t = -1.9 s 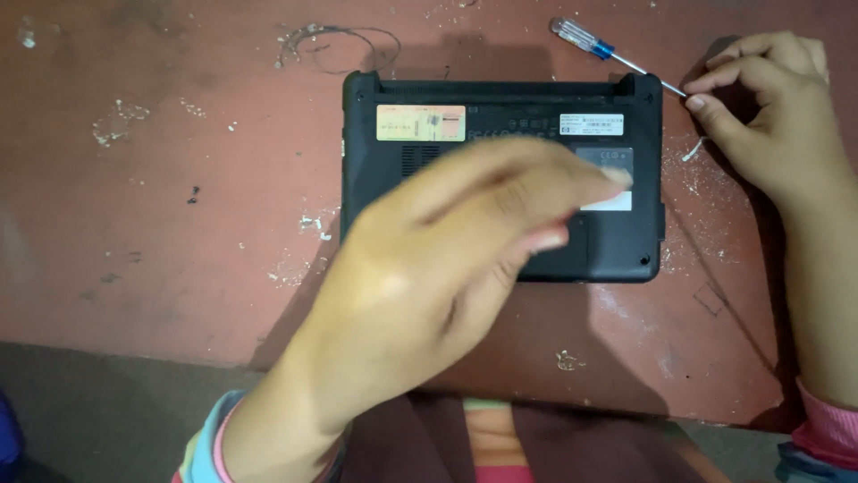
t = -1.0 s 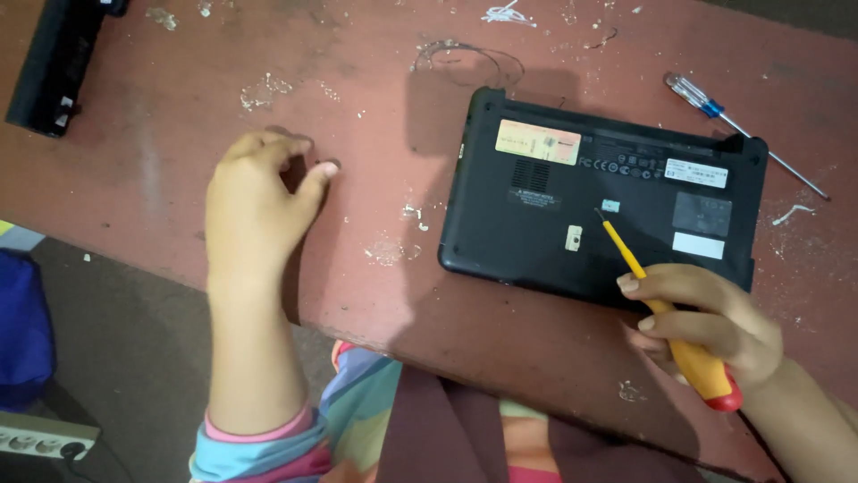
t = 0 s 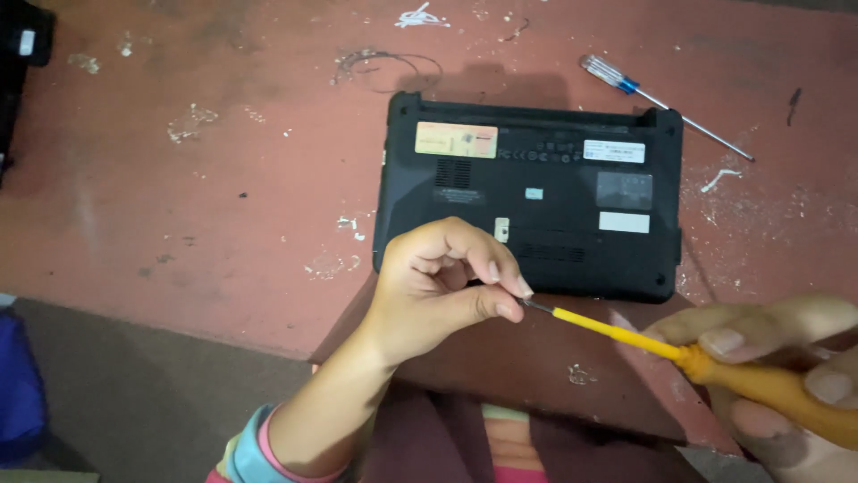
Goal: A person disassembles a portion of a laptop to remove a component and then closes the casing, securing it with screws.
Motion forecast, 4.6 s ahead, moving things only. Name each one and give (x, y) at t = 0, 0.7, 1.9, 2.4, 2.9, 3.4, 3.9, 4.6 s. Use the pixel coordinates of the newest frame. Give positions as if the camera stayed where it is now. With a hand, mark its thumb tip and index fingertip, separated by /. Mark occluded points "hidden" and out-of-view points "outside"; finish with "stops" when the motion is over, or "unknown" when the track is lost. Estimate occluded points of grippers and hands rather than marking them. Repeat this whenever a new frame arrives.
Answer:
yellow screwdriver with red cap: (711, 365) (706, 362) (794, 313) (797, 296) hidden hidden hidden hidden
screwdriver with clear and blue handle: (664, 106) (664, 106) (664, 106) (664, 106) (664, 106) (664, 106) outside outside
small dark screw: (521, 301) (525, 281) (660, 291) hidden hidden hidden hidden hidden
left hand: (516, 310)/(481, 281) (525, 284)/(505, 288) (535, 273)/(522, 243) (672, 312)/(689, 241) (820, 255)/outside outside outside (843, 243)/outside
right hand: (754, 404)/(795, 387) (714, 372)/(676, 350) (796, 298)/outside (722, 283)/(770, 289) unknown

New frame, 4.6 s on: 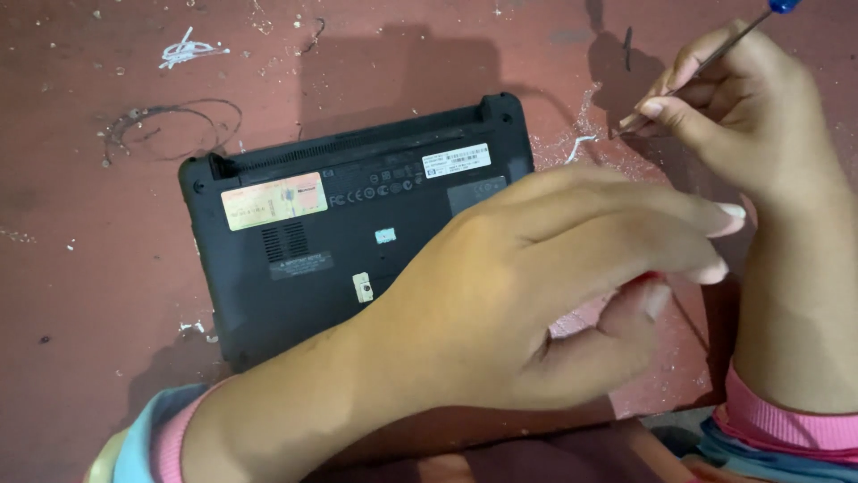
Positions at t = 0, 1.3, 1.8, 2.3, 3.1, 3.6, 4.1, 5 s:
yellow screwdriver with red cap: hidden (614, 287) (649, 272) (656, 291) (667, 323) (626, 319) (586, 285) (573, 291)
screwdriver with clear and blue handle: (731, 43) (685, 29) (684, 32) (679, 28) (668, 33) (718, 46) (719, 47) (728, 27)
left hand: (652, 282)/(700, 276) (692, 287)/(698, 261) (677, 281)/(716, 260) (715, 344)/(744, 317) (666, 314)/(721, 306) (619, 294)/(695, 327) (689, 312)/(700, 275) (690, 307)/(640, 275)
right hand: (649, 104)/(680, 88) (628, 94)/(647, 77) (642, 63)/(641, 58) (645, 61)/(646, 58) (634, 70)/(649, 38) (694, 45)/(712, 41) (658, 58)/(690, 67) (667, 41)/(711, 44)

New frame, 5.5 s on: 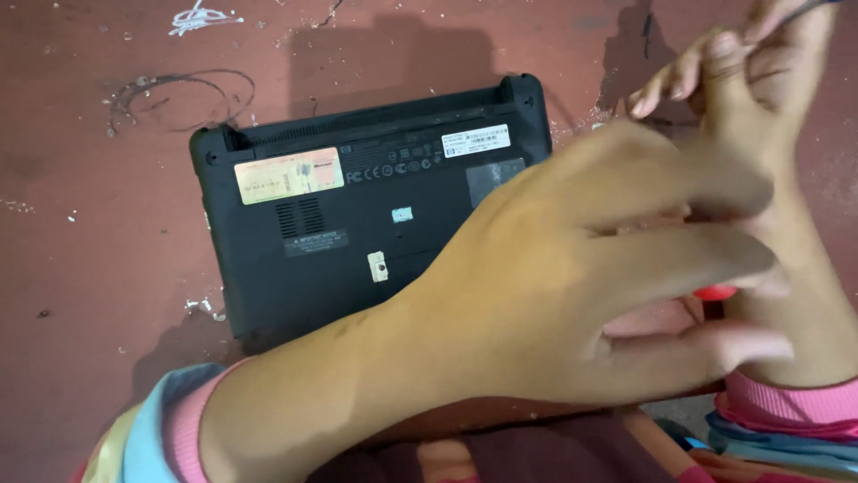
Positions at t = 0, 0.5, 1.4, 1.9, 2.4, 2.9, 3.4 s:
yellow screwdriver with red cap: (704, 291) (730, 270) hidden hidden (700, 301) (732, 313) (759, 323)
screwdriver with clear and blue handle: (791, 16) (639, 61) (624, 63) stops
left hand: (744, 293)/(755, 276) (688, 282)/(775, 244) (722, 289)/(772, 294) (724, 267)/(755, 270) (746, 296)/(735, 283) (712, 315)/(761, 307) (698, 325)/(807, 300)
right hand: (722, 21)/(754, 38) (655, 68)/(665, 39) (641, 75)/(640, 73) (639, 76)/(639, 70) (638, 76)/(637, 72) (637, 72)/(639, 72) (640, 71)/(644, 71)

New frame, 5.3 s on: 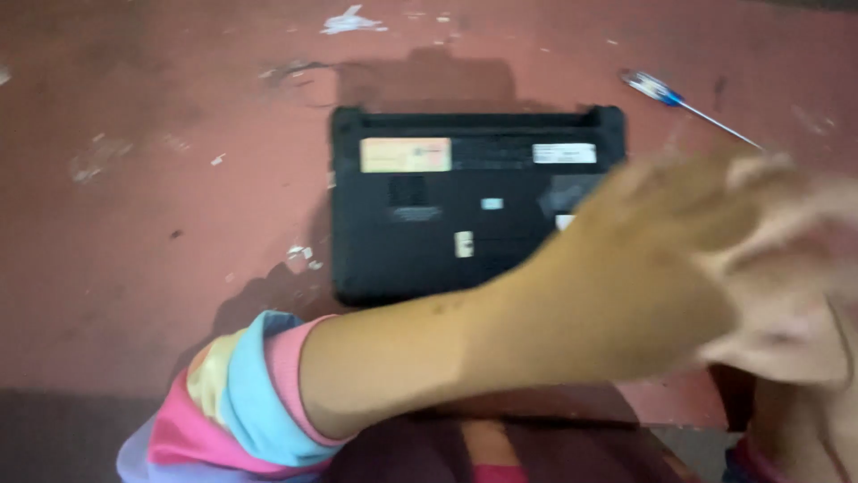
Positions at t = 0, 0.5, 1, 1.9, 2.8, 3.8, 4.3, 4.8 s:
yellow screwdriver with red cap: hidden hidden (757, 290) (542, 442) (483, 332) (382, 311) (300, 343) (352, 292)
small dark screw: hidden hidden hidden (328, 407) (338, 319) hidden hidden hidden
left hand: (788, 344)/(829, 254) (150, 256)/(164, 217) (248, 279)/(257, 286) (328, 407)/(320, 419) (367, 317)/(341, 285) (292, 386)/(270, 306) (306, 339)/(324, 305) (349, 333)/(389, 294)

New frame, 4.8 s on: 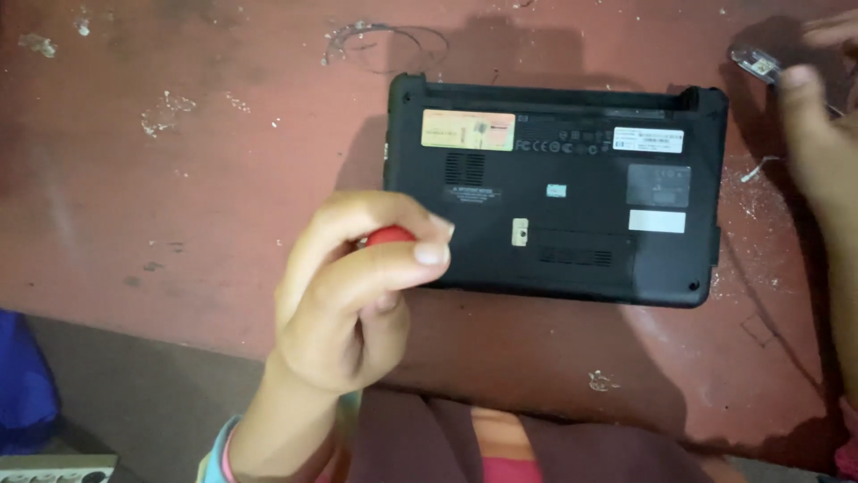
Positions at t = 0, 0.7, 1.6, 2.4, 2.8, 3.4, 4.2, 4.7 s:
yellow screwdriver with red cap: (389, 240) (371, 241) (333, 270) (337, 294) (345, 280) (344, 281) (354, 286) (336, 252)
small dark screw: hidden (394, 287) (392, 284) (389, 303) (396, 305) (406, 301) (401, 282) (397, 263)
left hand: (383, 282)/(427, 248) (352, 260)/(348, 205) (358, 279)/(336, 291) (288, 306)/(325, 268) (298, 294)/(338, 230) (282, 290)/(326, 247) (357, 299)/(337, 287) (308, 260)/(311, 226)
right hand: (781, 71)/(797, 46) (796, 67)/(808, 42) (798, 64)/(804, 42) (799, 63)/(811, 42) (797, 64)/(809, 41) (789, 70)/(803, 45) (795, 63)/(798, 48) (801, 63)/(800, 47)

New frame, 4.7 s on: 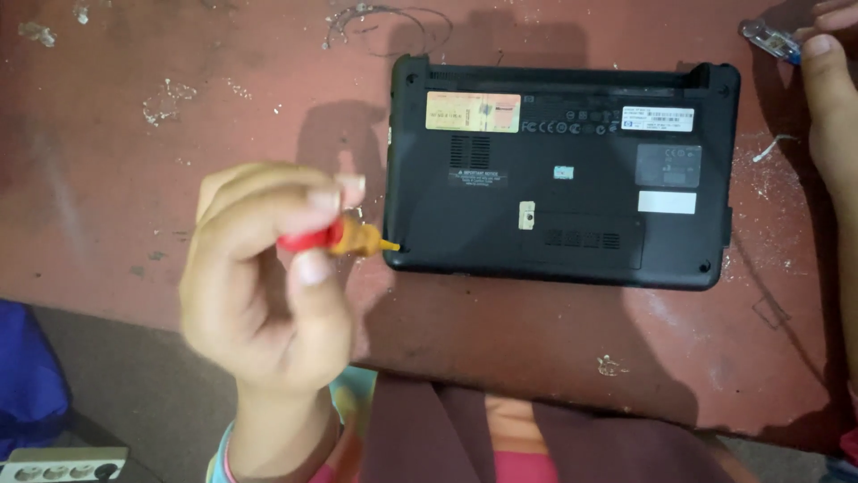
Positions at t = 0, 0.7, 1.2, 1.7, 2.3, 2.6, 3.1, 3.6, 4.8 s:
yellow screwdriver with red cap: (342, 237) (359, 241) (355, 247) (342, 247) (344, 233) (334, 230) (346, 205) (364, 256) (256, 221)
screwdriver with clear and blue handle: (799, 56) (797, 56) (796, 54) (839, 79) (839, 76) (843, 76) (839, 81) (833, 69) (839, 80)
left hand: (313, 245)/(316, 211) (339, 256)/(325, 234) (312, 256)/(313, 218) (308, 253)/(275, 224) (283, 240)/(279, 204) (337, 209)/(283, 203) (359, 201)/(326, 219) (313, 276)/(343, 257) (122, 203)/(131, 206)

